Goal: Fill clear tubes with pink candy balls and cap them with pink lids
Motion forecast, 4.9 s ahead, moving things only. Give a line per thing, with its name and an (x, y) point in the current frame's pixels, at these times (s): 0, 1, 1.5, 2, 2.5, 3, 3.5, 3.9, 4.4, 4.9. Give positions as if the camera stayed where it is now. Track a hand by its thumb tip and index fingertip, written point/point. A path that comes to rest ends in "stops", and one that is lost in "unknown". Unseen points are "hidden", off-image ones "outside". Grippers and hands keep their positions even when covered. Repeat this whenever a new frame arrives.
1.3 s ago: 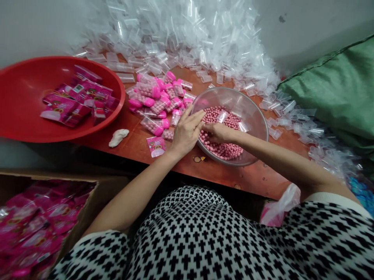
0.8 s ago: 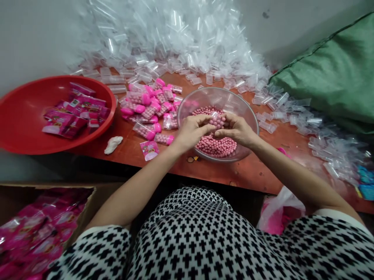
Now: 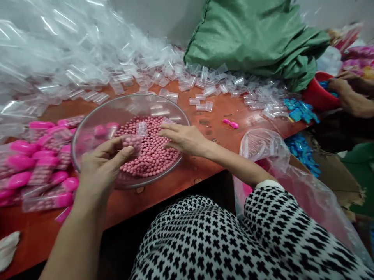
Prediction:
clear plastic tube: (131, 144) (124, 143) (111, 144) (127, 157) (137, 159) (122, 145) (47, 146) hidden hidden hidden
pink lid: (231, 124) (137, 132) (105, 135) (121, 150) (142, 153) (121, 139) (29, 126) hidden hidden hidden
clear plastic tube: hidden hidden hidden hidden hidden hidden hidden (203, 106) (159, 105) (121, 139)
left hand: (139, 148)/(132, 137) (124, 149)/(131, 141) (120, 152)/(127, 141) (126, 160)/(140, 159) (135, 155)/(142, 161) (122, 150)/(130, 147) (48, 137)/(52, 130) (64, 145)/(45, 131) (132, 141)/(128, 126) (118, 149)/(122, 140)
right hand: (167, 140)/(162, 134) (145, 147)/(148, 137) (125, 144)/(114, 138) (134, 156)/(123, 151) (126, 160)/(94, 161) (137, 154)/(123, 128) (149, 129)/(137, 101) (203, 108)/(201, 103) (157, 103)/(158, 101) (148, 143)/(133, 140)

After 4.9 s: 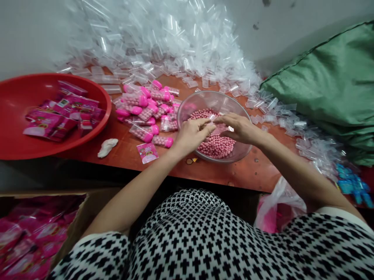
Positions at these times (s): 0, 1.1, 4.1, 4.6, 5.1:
clear plastic tube: (213, 120) (213, 123) hidden hidden (230, 134)
handful of pink lids: hidden hidden (271, 214) (372, 253) (300, 172)
right hand: (222, 132)/(214, 125) (211, 137)/(211, 126) (255, 202)/(256, 201) (314, 228)/(309, 228) (261, 160)/(265, 149)

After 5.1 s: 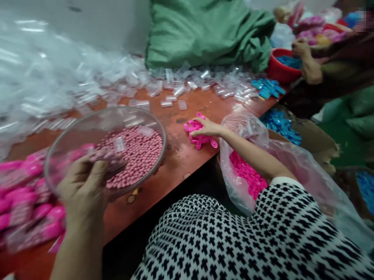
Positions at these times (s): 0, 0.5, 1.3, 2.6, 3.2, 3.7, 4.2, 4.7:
clear plastic tube: (106, 160) (101, 166) (111, 167) (114, 174) (96, 167) hidden hidden hidden
handful of pink lids: (199, 131) (195, 143) stops
pink lid: hidden hidden (105, 163) (120, 164) (93, 157) hidden hidden hidden
clear plastic tube: (120, 144) (120, 144) (120, 144) (120, 144) (120, 144) (117, 147) (99, 173) (89, 159)
left hand: (114, 157)/(105, 155) (100, 164)/(100, 157) (116, 169)/(125, 157) (116, 172)/(127, 164) (87, 170)/(99, 160) (10, 187)/outside (31, 194)/(18, 179) (96, 167)/(101, 157)
right hand: (191, 135)/(190, 121) (192, 135)/(191, 137) (107, 167)/(104, 162) (107, 163)/(120, 156) (75, 148)/(92, 157) (117, 149)/(120, 152) (98, 184)/(94, 179) (85, 169)/(75, 155)

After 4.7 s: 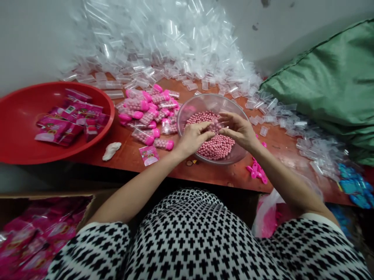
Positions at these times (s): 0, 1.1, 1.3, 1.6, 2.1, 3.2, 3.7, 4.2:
clear plastic tube: (215, 126) (221, 133) (225, 135) (222, 133) (226, 138) (224, 135) (222, 139) (165, 86)
pink lid: hidden hidden hidden (257, 157) (242, 133) (235, 131) (229, 135) (174, 83)
left hand: (214, 133)/(218, 130) (227, 134)/(221, 130) (230, 136)/(226, 132) (221, 127)/(224, 130) (227, 142)/(229, 139) (227, 137)/(229, 132) (222, 139)/(227, 135) (180, 90)/(168, 74)
right hand: (218, 133)/(215, 120) (244, 139)/(246, 136) (254, 164)/(258, 163) (251, 163)/(252, 159) (241, 139)/(238, 128) (243, 137)/(238, 132) (229, 132)/(226, 138) (233, 123)/(233, 122)

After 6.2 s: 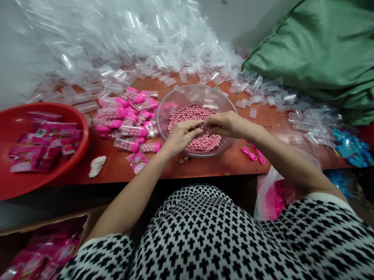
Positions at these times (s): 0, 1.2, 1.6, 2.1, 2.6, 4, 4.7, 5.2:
clear plastic tube: (205, 127) (207, 127) (205, 128) (203, 134) hidden hidden hidden hidden
pink lid: hidden (231, 113) (206, 115) (207, 129) (204, 118) hidden hidden hidden
left hand: (206, 131)/(209, 128) (209, 124)/(212, 125) (207, 132)/(211, 128) (202, 135)/(209, 136) (207, 133)/(205, 140) unknown
right hand: (208, 132)/(206, 131) (232, 124)/(230, 118) (210, 125)/(209, 122) (209, 135)/(212, 135) (208, 133)/(191, 125) (226, 104)/(224, 100) (238, 94)/(236, 93) (241, 106)/(241, 103)

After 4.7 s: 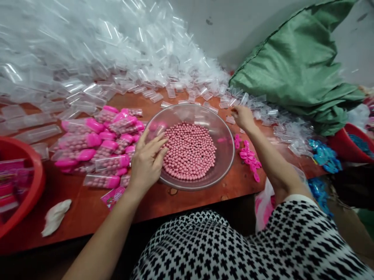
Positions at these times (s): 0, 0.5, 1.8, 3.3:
clear plastic tube: (231, 120) (233, 121) (195, 148) (209, 155)
left hand: (166, 147)/(171, 139) (167, 147)/(170, 139) (200, 153)/(200, 143) (210, 157)/(206, 150)
right hand: (230, 113)/(227, 111) (232, 123)/(232, 119) (200, 157)/(195, 139) (247, 161)/(245, 155)

